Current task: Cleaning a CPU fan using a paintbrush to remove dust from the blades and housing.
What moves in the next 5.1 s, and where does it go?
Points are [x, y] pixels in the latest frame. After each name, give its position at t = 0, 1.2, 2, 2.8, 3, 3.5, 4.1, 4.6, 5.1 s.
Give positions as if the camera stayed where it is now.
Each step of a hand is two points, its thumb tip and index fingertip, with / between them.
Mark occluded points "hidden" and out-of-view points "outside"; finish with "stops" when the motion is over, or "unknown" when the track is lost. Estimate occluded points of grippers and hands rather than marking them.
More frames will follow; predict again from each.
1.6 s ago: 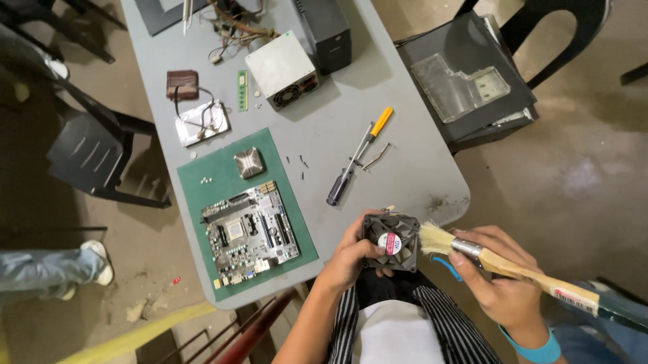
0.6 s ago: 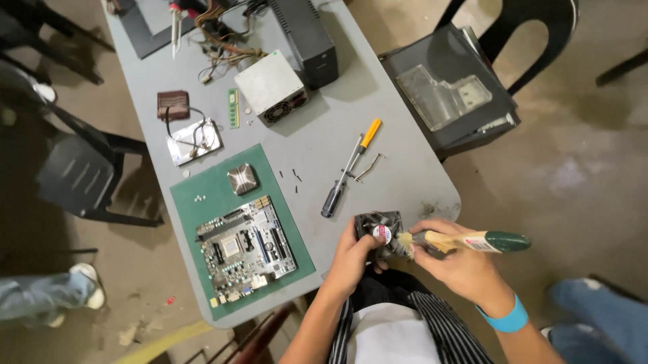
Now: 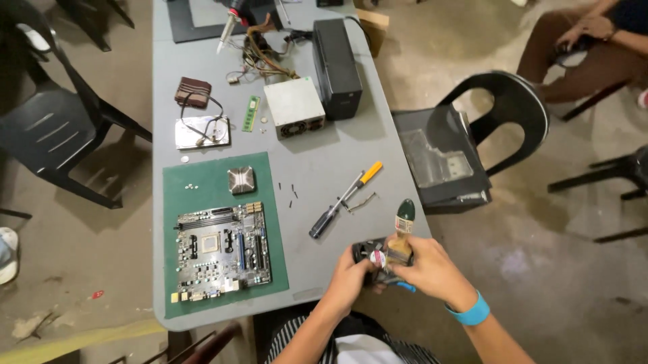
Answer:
black CPU fan: [376, 260] [360, 268] [361, 270] [350, 266] [354, 264] [356, 261] [360, 258] [369, 265] [367, 271]
wooden paintbrush with green tip: [401, 238] [375, 232] [369, 253] [413, 254] [448, 263] [395, 265] [416, 272] [408, 281] [412, 280]
left hand: [375, 264]/[375, 251] [356, 276]/[360, 264] [363, 278]/[364, 267] [349, 277]/[351, 261] [343, 257]/[352, 250] [347, 248]/[354, 243] [348, 242]/[353, 250] [354, 237]/[360, 242] [350, 242]/[374, 262]
right hand: [394, 265]/[389, 250] [375, 267]/[380, 260] [375, 271]/[370, 256] [369, 276]/[379, 253] [398, 269]/[407, 253] [368, 260]/[372, 246] [372, 264]/[383, 254] [382, 278]/[384, 265] [386, 268]/[385, 257]

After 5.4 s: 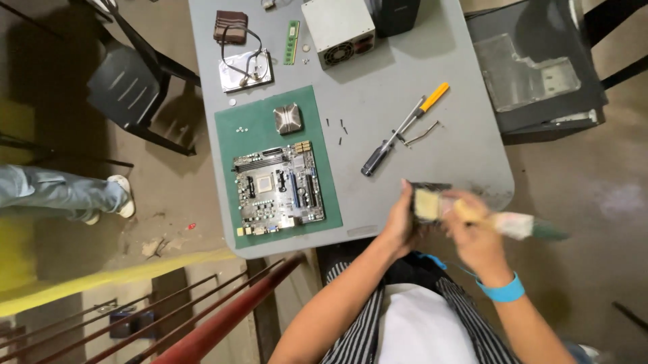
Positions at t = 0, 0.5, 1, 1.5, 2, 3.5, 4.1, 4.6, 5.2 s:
black CPU fan: [429, 202] [419, 209] [425, 212] [439, 225] [436, 236] [296, 200] [313, 193] [312, 195] [333, 191]
wooden paintbrush with green tip: [481, 217] [460, 219] [466, 246] [511, 225] [490, 239] [372, 215] [386, 204] [389, 187] [440, 167]
left hand: [407, 178]/[435, 194] [396, 187]/[425, 198] [402, 185]/[434, 203] [424, 193]/[451, 214] [424, 205]/[440, 223] [269, 177]/[314, 177] [286, 166]/[331, 172] [286, 169]/[328, 175] [308, 163]/[352, 173]
right hand: [446, 210]/[443, 194] [438, 220]/[432, 215] [434, 247]/[423, 230] [473, 218]/[473, 204] [469, 231]/[475, 223] [365, 218]/[360, 209] [382, 209]/[386, 217] [387, 186]/[383, 182] [437, 165]/[437, 160]

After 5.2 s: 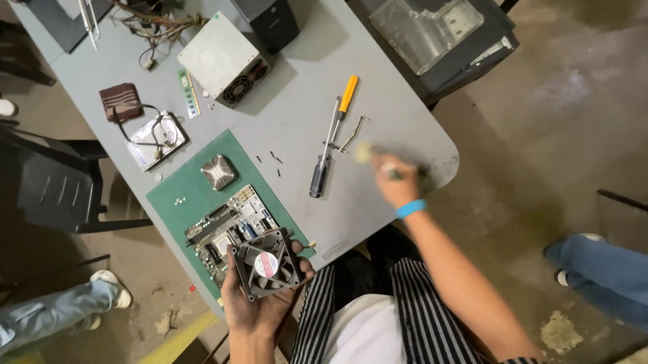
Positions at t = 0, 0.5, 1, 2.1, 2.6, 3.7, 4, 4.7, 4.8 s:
black CPU fan: [266, 264] [264, 270] [286, 254] [366, 230] [390, 219] [412, 211] [405, 210] [408, 209] [402, 205]
wooden paintbrush with green tip: [380, 163] [415, 137] [411, 215] [436, 250] [449, 258] [479, 283] [509, 256] [478, 233] [472, 239]
left hand: [229, 248]/[279, 235] [225, 252]/[277, 239] [252, 235]/[299, 228] [335, 211]/[369, 209] [362, 198]/[400, 207] [377, 192]/[425, 193] [373, 193]/[411, 189] [378, 188]/[413, 195] [369, 182]/[407, 190]
right hand: [376, 162]/[374, 157] [412, 131]/[412, 131] [406, 220]/[401, 214] [421, 244]/[418, 240] [436, 265]/[423, 257] [459, 286]/[454, 270] [489, 245]/[488, 246] [452, 225]/[459, 230] [446, 235]/[450, 236]

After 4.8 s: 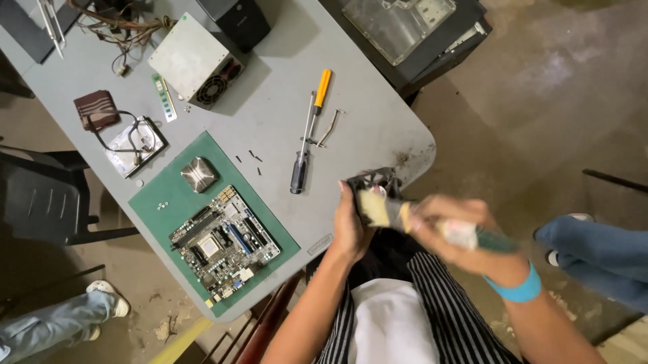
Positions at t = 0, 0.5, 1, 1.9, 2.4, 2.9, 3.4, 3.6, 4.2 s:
black CPU fan: [374, 196] [370, 197] [366, 198] [361, 206] [352, 200] [352, 210] stops
wooden paintbrush with green tip: [433, 224] [428, 218] [442, 225] [475, 294] [432, 248] [475, 292] [467, 288] [470, 301] [406, 285]
left hand: [339, 175]/[378, 181] [336, 178]/[374, 177] [334, 198]/[357, 179] [321, 186]/[359, 178] [318, 203]/[336, 177] [313, 190]/[347, 181] [312, 195]/[352, 182] [315, 193]/[360, 186] [316, 196]/[361, 196]
right hand: [409, 222]/[413, 223] [399, 222]/[408, 222] [420, 219]/[423, 223] [443, 289]/[435, 277] [409, 255]/[405, 233] [447, 297]/[435, 282] [431, 287]/[420, 273] [435, 299]/[425, 284] [376, 279]/[370, 268]

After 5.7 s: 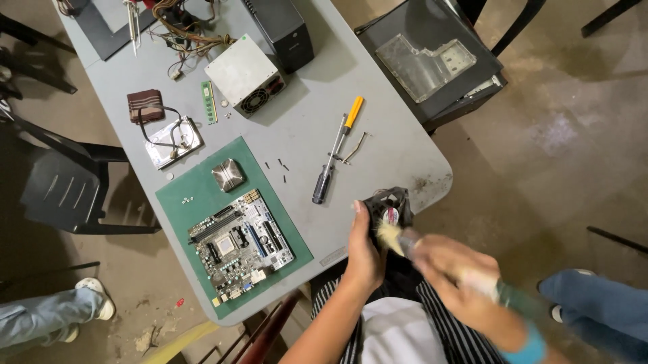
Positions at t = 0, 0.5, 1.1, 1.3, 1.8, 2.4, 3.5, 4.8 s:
black CPU fan: [389, 214] [400, 202] [399, 197] [406, 197] [404, 194] [395, 199] [431, 247] [405, 208]
wooden paintbrush with green tip: [451, 268] [431, 260] [468, 241] [466, 241] [453, 234] [513, 232] [518, 237] [444, 244]
left hand: [358, 204]/[386, 193] [386, 174]/[395, 184] [389, 175]/[403, 184] [406, 171]/[417, 183] [398, 180]/[402, 197] [364, 186]/[413, 178] [383, 220]/[427, 212] [430, 206]/[383, 177]
right hand: [420, 264]/[414, 256] [422, 259]/[413, 262] [434, 236]/[430, 223] [437, 234]/[426, 227] [431, 227]/[423, 214] [494, 218]/[488, 213] [501, 229]/[500, 219] [434, 235]/[434, 223]

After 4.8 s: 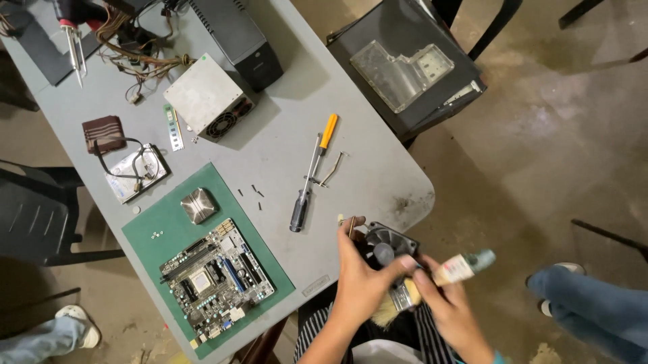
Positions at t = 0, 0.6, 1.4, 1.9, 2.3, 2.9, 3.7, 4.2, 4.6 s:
black CPU fan: [387, 250] [370, 245] [367, 244] [348, 247] [354, 241] [351, 246] [344, 243] [338, 243] [325, 252]
wooden paintbrush with green tip: [430, 283] [410, 269] [409, 256] [417, 262] [388, 256] [379, 259] [370, 264] [405, 267] [338, 253]
left hand: [410, 260]/[360, 219] [336, 231]/[358, 207] [333, 219]/[366, 209] [336, 224]/[343, 225] [328, 220]/[347, 214] [311, 208]/[285, 179] [330, 198]/[328, 171] [352, 260]/[321, 225] [334, 277]/[313, 235]
right hand: [419, 276]/[419, 257] [401, 257]/[403, 270] [380, 249]/[379, 240] [404, 247]/[398, 253] [366, 250]/[377, 228] [358, 251]/[365, 250] [356, 254]/[366, 257] [396, 254]/[388, 253] [330, 258]/[325, 248]

